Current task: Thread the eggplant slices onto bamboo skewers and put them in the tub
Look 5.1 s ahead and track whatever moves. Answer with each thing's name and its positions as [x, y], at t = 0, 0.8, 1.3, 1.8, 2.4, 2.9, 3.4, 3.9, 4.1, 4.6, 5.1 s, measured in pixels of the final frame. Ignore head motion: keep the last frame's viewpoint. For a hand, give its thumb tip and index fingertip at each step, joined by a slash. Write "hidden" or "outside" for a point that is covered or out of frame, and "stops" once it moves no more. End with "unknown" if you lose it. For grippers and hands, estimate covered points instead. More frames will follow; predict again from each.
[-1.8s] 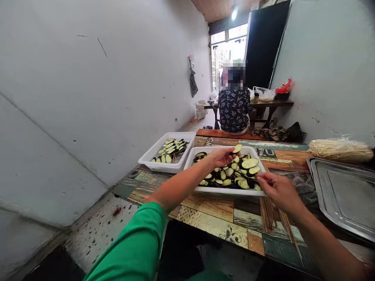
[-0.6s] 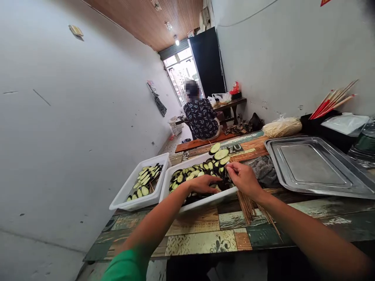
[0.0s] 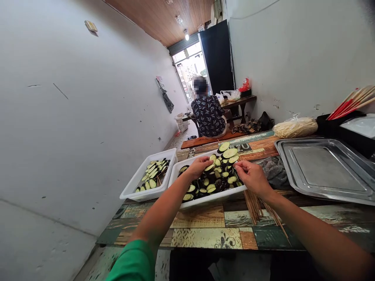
bamboo skewer with eggplant slices: [230, 154] [227, 156] [222, 164] stops
eggplant slice: [224, 147] [221, 150] [215, 159] stops
eggplant slice: [212, 158] [208, 157] [206, 151] stops
left hand: [216, 162]/[215, 162] [211, 157]/[206, 156] [204, 152]/[203, 152] [204, 152]/[204, 151] [203, 152]/[204, 152] [205, 153]/[206, 153] [210, 154]/[209, 154] [207, 153]/[206, 152] stops
right hand: [235, 167]/[232, 170] [234, 169]/[230, 172] [232, 175]/[229, 178] stops

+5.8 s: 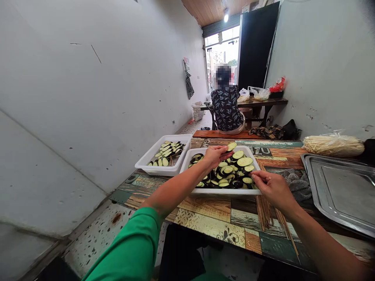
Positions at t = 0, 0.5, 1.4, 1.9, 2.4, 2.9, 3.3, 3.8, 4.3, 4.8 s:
bamboo skewer with eggplant slices: [244, 162] [244, 162] [241, 151] [227, 144] [156, 150] hidden hidden hidden hidden hidden
bamboo skewer: hidden hidden hidden hidden hidden hidden hidden [267, 162] [249, 159] [243, 160]
eggplant slice: [238, 155] [238, 155] [233, 143] [222, 139] hidden hidden hidden hidden hidden hidden
eggplant slice: [231, 146] [233, 148] [229, 138] [217, 135] hidden hidden hidden hidden hidden hidden
left hand: [228, 148]/[228, 147] [231, 149]/[230, 149] [238, 149]/[237, 148] [245, 185]/[248, 175] unknown
right hand: [253, 175]/[248, 177] [253, 175]/[248, 177] [251, 174]/[244, 173] [238, 163]/[238, 166] [159, 148]/[171, 153] [274, 181]/[274, 184] [269, 192]/[271, 197] [268, 163]/[266, 164] [261, 168]/[255, 164] [256, 175]/[250, 171]

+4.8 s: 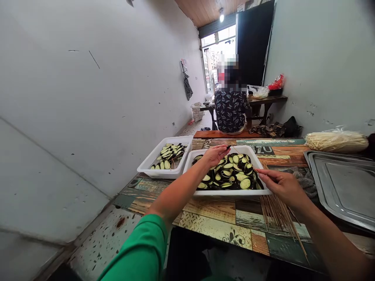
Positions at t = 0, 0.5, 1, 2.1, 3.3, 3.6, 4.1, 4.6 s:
bamboo skewer: [246, 160] [245, 161] [243, 162] [245, 161] [254, 158] [250, 159] [248, 161] [246, 163]
small eggplant slice: [228, 148] [227, 145] [228, 145] [232, 145] [256, 162] [253, 164] [251, 164] [239, 152]
left hand: [226, 147]/[226, 146] [225, 146]/[225, 145] [226, 146]/[226, 145] [229, 147]/[228, 147] [242, 171]/[242, 166] [239, 159]/[237, 158] [252, 166]/[252, 165] [241, 154]/[241, 155]

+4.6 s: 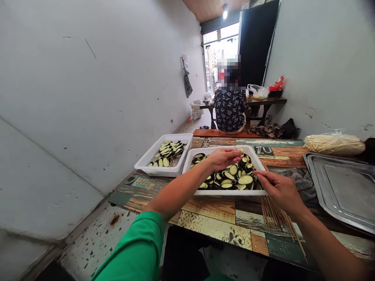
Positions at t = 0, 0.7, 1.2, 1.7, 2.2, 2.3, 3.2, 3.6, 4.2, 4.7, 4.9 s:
small eggplant slice: [240, 151] [233, 142] [228, 140] [228, 142] [232, 142] [234, 143] [257, 167] [256, 169] [252, 175] stops
left hand: [242, 153]/[243, 155] [232, 143]/[231, 144] [227, 142]/[228, 141] [227, 141]/[227, 143] [233, 143]/[231, 144] [234, 143]/[231, 145] [237, 167]/[233, 162] [235, 160]/[231, 156] [224, 145]/[227, 145] [228, 146]/[228, 145] [229, 146]/[230, 146]
right hand: [258, 176]/[252, 174] [258, 177]/[251, 174] [260, 177]/[253, 173] [259, 178]/[252, 174] [260, 177]/[253, 175] [260, 177]/[254, 176] [262, 173]/[257, 174] [261, 175]/[258, 177] [258, 180]/[254, 183] stops

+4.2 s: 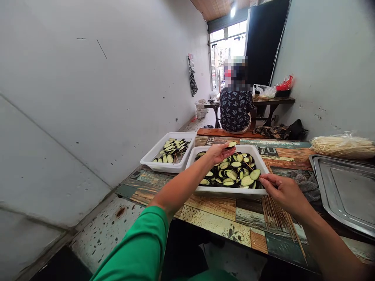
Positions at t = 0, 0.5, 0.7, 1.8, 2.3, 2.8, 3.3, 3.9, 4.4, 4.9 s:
bamboo skewer: [248, 165] [248, 164] [249, 163] [249, 162] [251, 162] [255, 159] [263, 156] [257, 159] [252, 164] [251, 165]
small eggplant slice: [255, 174] [256, 174] [257, 173] [256, 173] [258, 173] [259, 169] [266, 164] [261, 168] [258, 173] [257, 174]
eggplant slice: [232, 144] [234, 144] [235, 145] [235, 142] [239, 144] [257, 161] [264, 155] [258, 160] [253, 165] [253, 167]
long eggplant slice: hidden hidden hidden hidden hidden hidden hidden [237, 156] [235, 146] [231, 146]
left hand: [228, 144]/[231, 144] [231, 145]/[232, 144] [233, 145]/[234, 144] [232, 143]/[234, 142] [236, 145]/[236, 144] [253, 158]/[251, 158] [247, 187]/[247, 182] [239, 158]/[237, 153] [232, 147]/[232, 144] [229, 145]/[230, 143]
right hand: [261, 180]/[256, 182] [261, 179]/[258, 182] [262, 178]/[259, 184] [262, 178]/[256, 179] [263, 178]/[259, 183] [263, 175]/[257, 177] [269, 169]/[264, 171] [266, 173]/[260, 176] [263, 178]/[257, 181] [263, 180]/[258, 183]

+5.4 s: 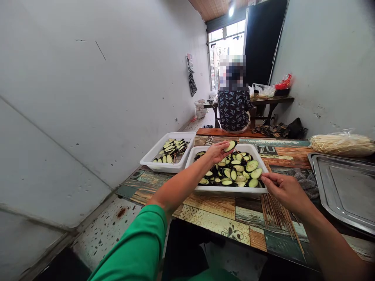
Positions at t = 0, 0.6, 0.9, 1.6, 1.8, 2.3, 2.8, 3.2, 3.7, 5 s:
long eggplant slice: [230, 146] [232, 145] [231, 143] [232, 143] [234, 143] [237, 145] [239, 147] [247, 151] [246, 149] [240, 144]
left hand: [230, 144]/[229, 142] [229, 145]/[228, 143] [227, 143]/[229, 143] [229, 144]/[231, 143] [231, 145]/[232, 143] [234, 146]/[234, 145] [235, 148]/[236, 146] [244, 152]/[243, 151] [243, 150]/[242, 149] [236, 145]/[236, 143]

